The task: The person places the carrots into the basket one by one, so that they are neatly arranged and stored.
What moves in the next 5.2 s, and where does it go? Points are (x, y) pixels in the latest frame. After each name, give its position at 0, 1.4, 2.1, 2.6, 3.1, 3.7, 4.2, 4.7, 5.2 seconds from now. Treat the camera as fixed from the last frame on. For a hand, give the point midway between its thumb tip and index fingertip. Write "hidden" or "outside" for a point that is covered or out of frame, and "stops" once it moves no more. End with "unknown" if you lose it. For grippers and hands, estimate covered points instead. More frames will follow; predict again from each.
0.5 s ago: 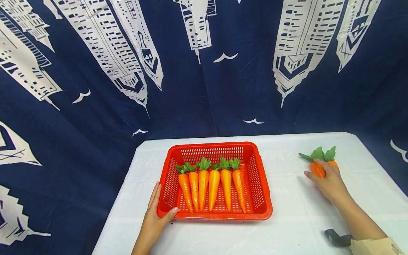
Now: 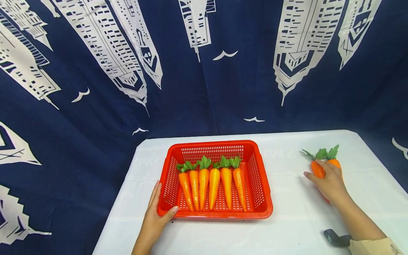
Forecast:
orange carrot with green leaves: (320, 175) (312, 173) (300, 164) (288, 157) (275, 151) (256, 148) (239, 149) (228, 151) (222, 159)
right hand: (317, 166) (317, 165) (307, 155) (293, 144) (277, 139) (258, 134) (243, 135) (232, 136) (224, 147)

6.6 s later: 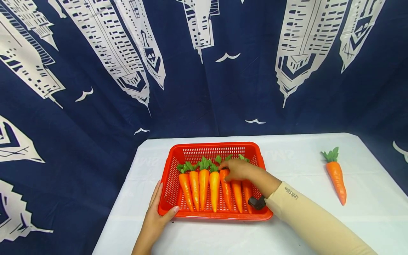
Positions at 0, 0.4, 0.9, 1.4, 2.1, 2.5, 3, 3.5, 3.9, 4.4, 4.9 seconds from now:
orange carrot with green leaves: (337, 179) (337, 179) (337, 179) (337, 179) (337, 179) (337, 179) (337, 179) (337, 179) (339, 180) (337, 179) (331, 173)
right hand: (225, 175) (224, 173) (228, 160) (245, 149) (275, 146) (298, 150) (332, 156) (343, 162) (341, 166) (340, 164) (333, 157)

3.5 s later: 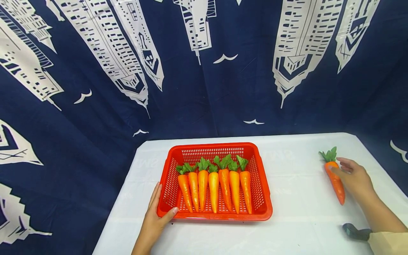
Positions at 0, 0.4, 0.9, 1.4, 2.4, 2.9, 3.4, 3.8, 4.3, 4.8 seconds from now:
orange carrot with green leaves: (335, 181) (335, 179) (333, 178) (327, 173) (310, 161) (296, 154) (280, 152) (266, 150) (250, 146) (234, 148)
right hand: (341, 162) (339, 166) (338, 164) (331, 157) (314, 145) (300, 138) (284, 136) (269, 135) (253, 131) (237, 133)

